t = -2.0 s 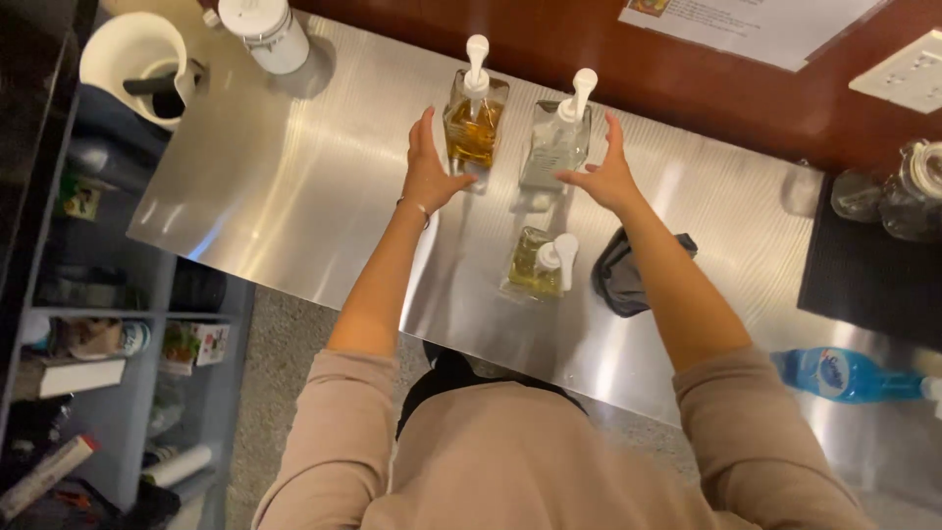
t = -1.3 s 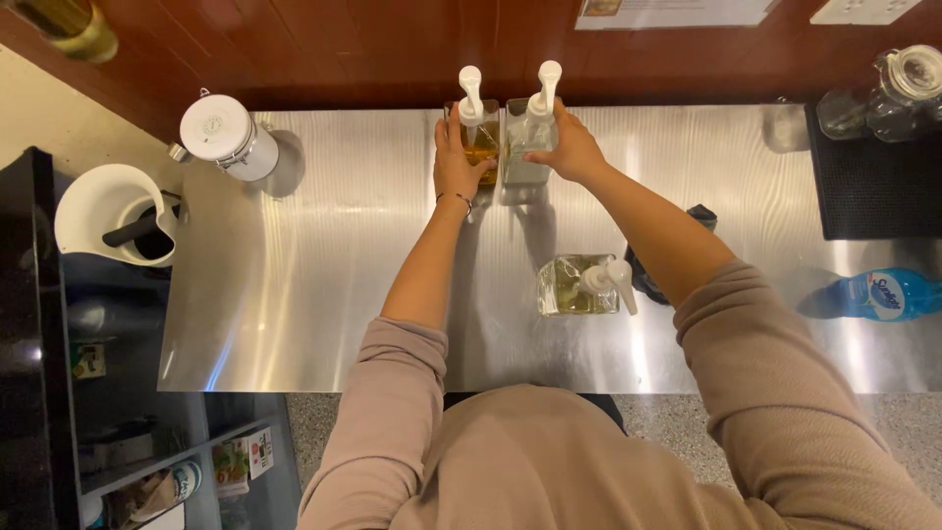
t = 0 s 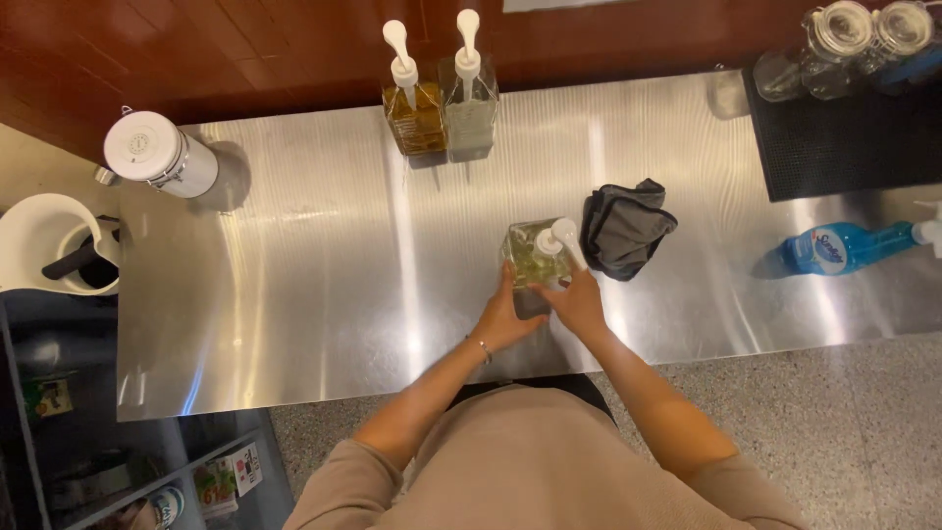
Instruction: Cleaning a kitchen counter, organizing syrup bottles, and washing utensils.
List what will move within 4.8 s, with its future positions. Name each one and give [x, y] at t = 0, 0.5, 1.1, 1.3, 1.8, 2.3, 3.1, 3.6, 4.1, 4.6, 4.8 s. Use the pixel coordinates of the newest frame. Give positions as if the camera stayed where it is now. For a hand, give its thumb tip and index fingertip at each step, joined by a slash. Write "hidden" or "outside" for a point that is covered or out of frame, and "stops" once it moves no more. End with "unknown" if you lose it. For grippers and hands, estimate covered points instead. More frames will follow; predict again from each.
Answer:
amber syrup pump bottle: [415, 115] [415, 115] [415, 115] [415, 115] [397, 89] [403, 89] [408, 94] [409, 97] [406, 97] [401, 99] [396, 99]
clear syrup pump bottle: [469, 109] [469, 109] [469, 109] [449, 95] [453, 85] [458, 89] [465, 84] [465, 88] [464, 90] [457, 94] [453, 95]
yellow-green syrup pump bottle: [536, 256] [540, 115] [501, 83] [502, 80] [505, 75] [509, 76] [515, 68] [516, 78] [512, 82] [508, 85] [503, 84]
left hand: [546, 319]/[503, 257] [498, 221]/[453, 186] [468, 157]/[408, 154] [440, 114]/[427, 122] [384, 96]/[408, 121] [387, 66]/[372, 74] [396, 93]/[427, 115] [379, 91]/[401, 123] [372, 83]/[378, 103] [391, 90]/[430, 115] [386, 99]/[424, 117]
right hand: [532, 287]/[568, 233] [529, 139]/[572, 75] [494, 103]/[531, 38] [493, 106]/[531, 41] [496, 96]/[537, 32] [499, 96]/[540, 31] [477, 89]/[543, 27] [482, 93]/[546, 35] [498, 89]/[539, 36] [481, 92]/[534, 46] [492, 93]/[532, 40]

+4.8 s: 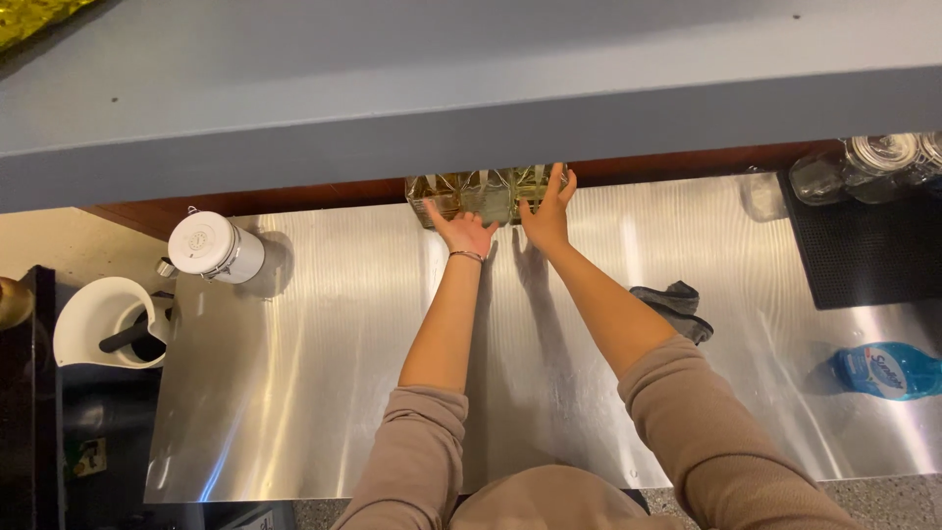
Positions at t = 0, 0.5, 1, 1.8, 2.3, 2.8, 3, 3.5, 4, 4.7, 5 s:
gray cleaning cloth: [673, 312] [673, 312] [673, 312] [431, 228] [521, 293] outside stops
left hand: [424, 201]/[459, 212] [391, 197]/[388, 205] [406, 179]/[409, 175] [344, 390]/[332, 373] [347, 369]/[343, 353] [575, 414]/[581, 403] [631, 470]/[640, 464] outside outside outside unknown
right hand: [524, 199]/[564, 156] [511, 230]/[538, 199] [501, 227]/[500, 209] [416, 258]/[420, 220] [517, 326]/[510, 295] [616, 452]/[623, 423] outside outside outside outside unknown

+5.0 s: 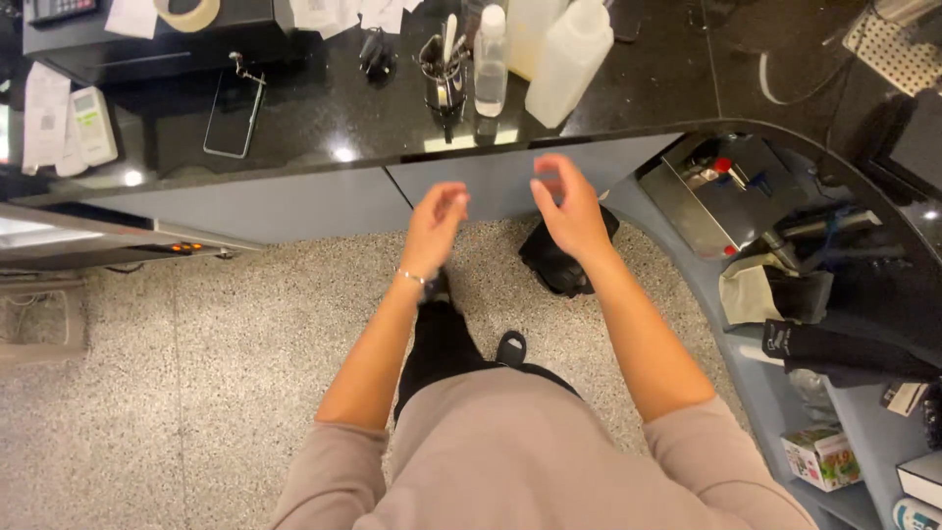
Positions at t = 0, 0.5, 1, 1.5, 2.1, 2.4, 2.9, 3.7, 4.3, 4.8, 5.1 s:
square clear bottle with white cap: hidden outside outside [598, 172] outside outside outside outside outside outside outside
small round clear bottle with white cap: [490, 66] [540, 111] [555, 152] [517, 290] outside outside outside outside outside outside outside
left hand: [464, 201]/[465, 190] [551, 16]/outside outside [541, 229]/[561, 167] outside outside outside outside outside outside outside
right hand: [534, 188]/[538, 167] [524, 77]/[560, 34] [528, 127]/[569, 84] [518, 290]/[559, 252] outside outside outside outside outside outside outside

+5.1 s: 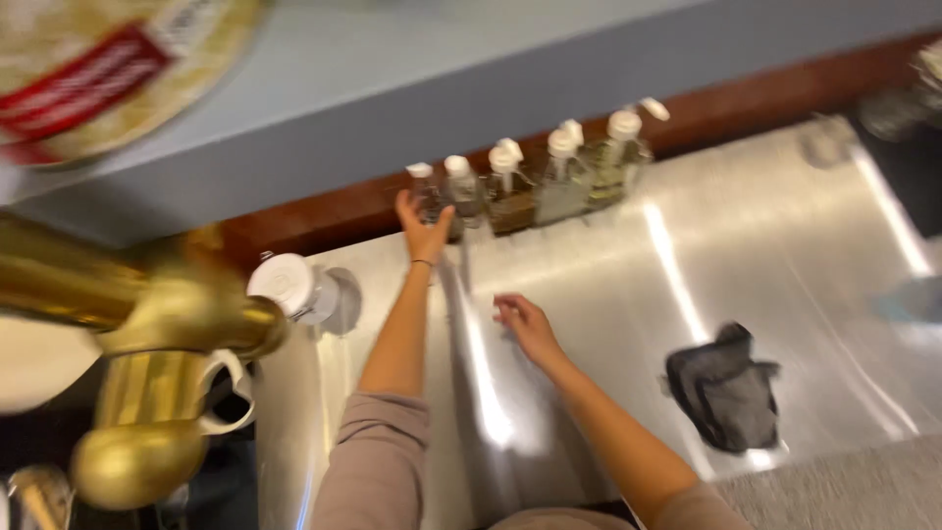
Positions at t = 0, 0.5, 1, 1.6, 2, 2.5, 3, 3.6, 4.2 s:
gray cleaning cloth: [723, 390] [684, 386] outside stops
left hand: [451, 208]/[405, 187] [516, 376]/[507, 348] outside outside outside unknown
right hand: [504, 308]/[497, 298] [630, 372]/[660, 342] outside outside outside unknown

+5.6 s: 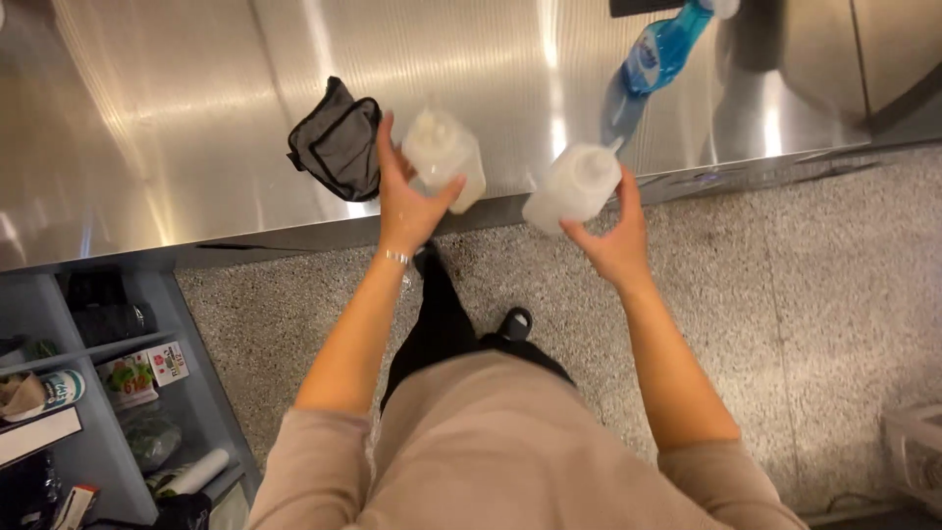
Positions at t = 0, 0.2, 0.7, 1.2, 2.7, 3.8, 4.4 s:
gray cleaning cloth: [337, 143] [337, 143] [337, 143] [360, 148] hidden hidden hidden
squeeze bottle with pale yellow liquid: [443, 158] [442, 93] [460, 92] [460, 92] hidden hidden hidden
translucent white squeeze bottle: [573, 190] [566, 143] [544, 99] [548, 107] hidden hidden hidden
left hand: [459, 176]/[382, 107] [452, 114]/[384, 31] [433, 125]/[392, 60] [407, 163]/[383, 134] [805, 313]/[775, 312] outside outside
right hand: [563, 221]/[610, 159] [547, 167]/[599, 107] [525, 108]/[569, 49] [542, 120]/[569, 65] [767, 366]/[763, 361] outside outside

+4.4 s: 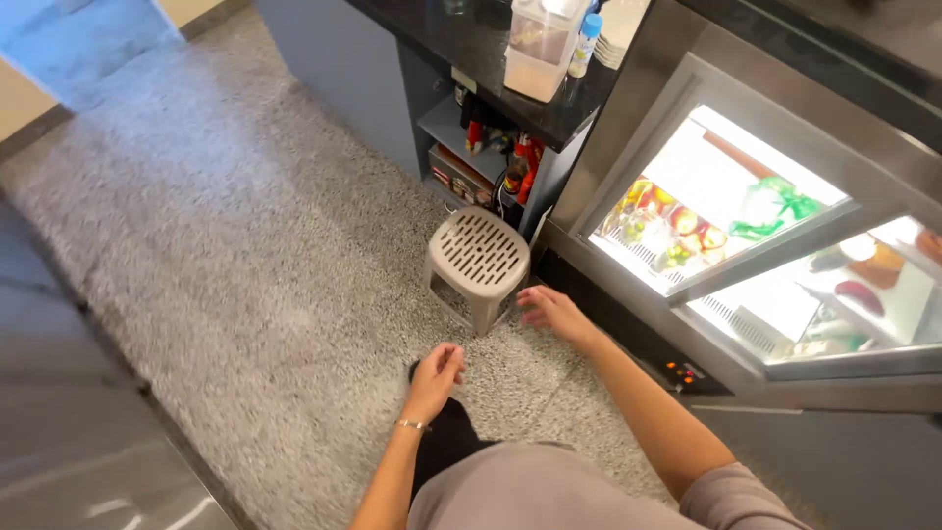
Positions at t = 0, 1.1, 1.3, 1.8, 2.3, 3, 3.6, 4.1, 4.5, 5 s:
clear lidded plastic container: [542, 50] [555, 9] [572, 2] [646, 185] [827, 397] outside outside hidden hidden hidden
left hand: [460, 353]/[465, 358] [508, 34]/[512, 40] [519, 31]/[521, 30] [544, 225]/[547, 229] [712, 356]/[715, 373] outside outside outside outside unknown
right hand: [535, 291]/[521, 297] [577, 54]/[567, 65] [574, 57]/[564, 63] [654, 227]/[636, 232] [699, 445]/[707, 436] outside outside outside unknown

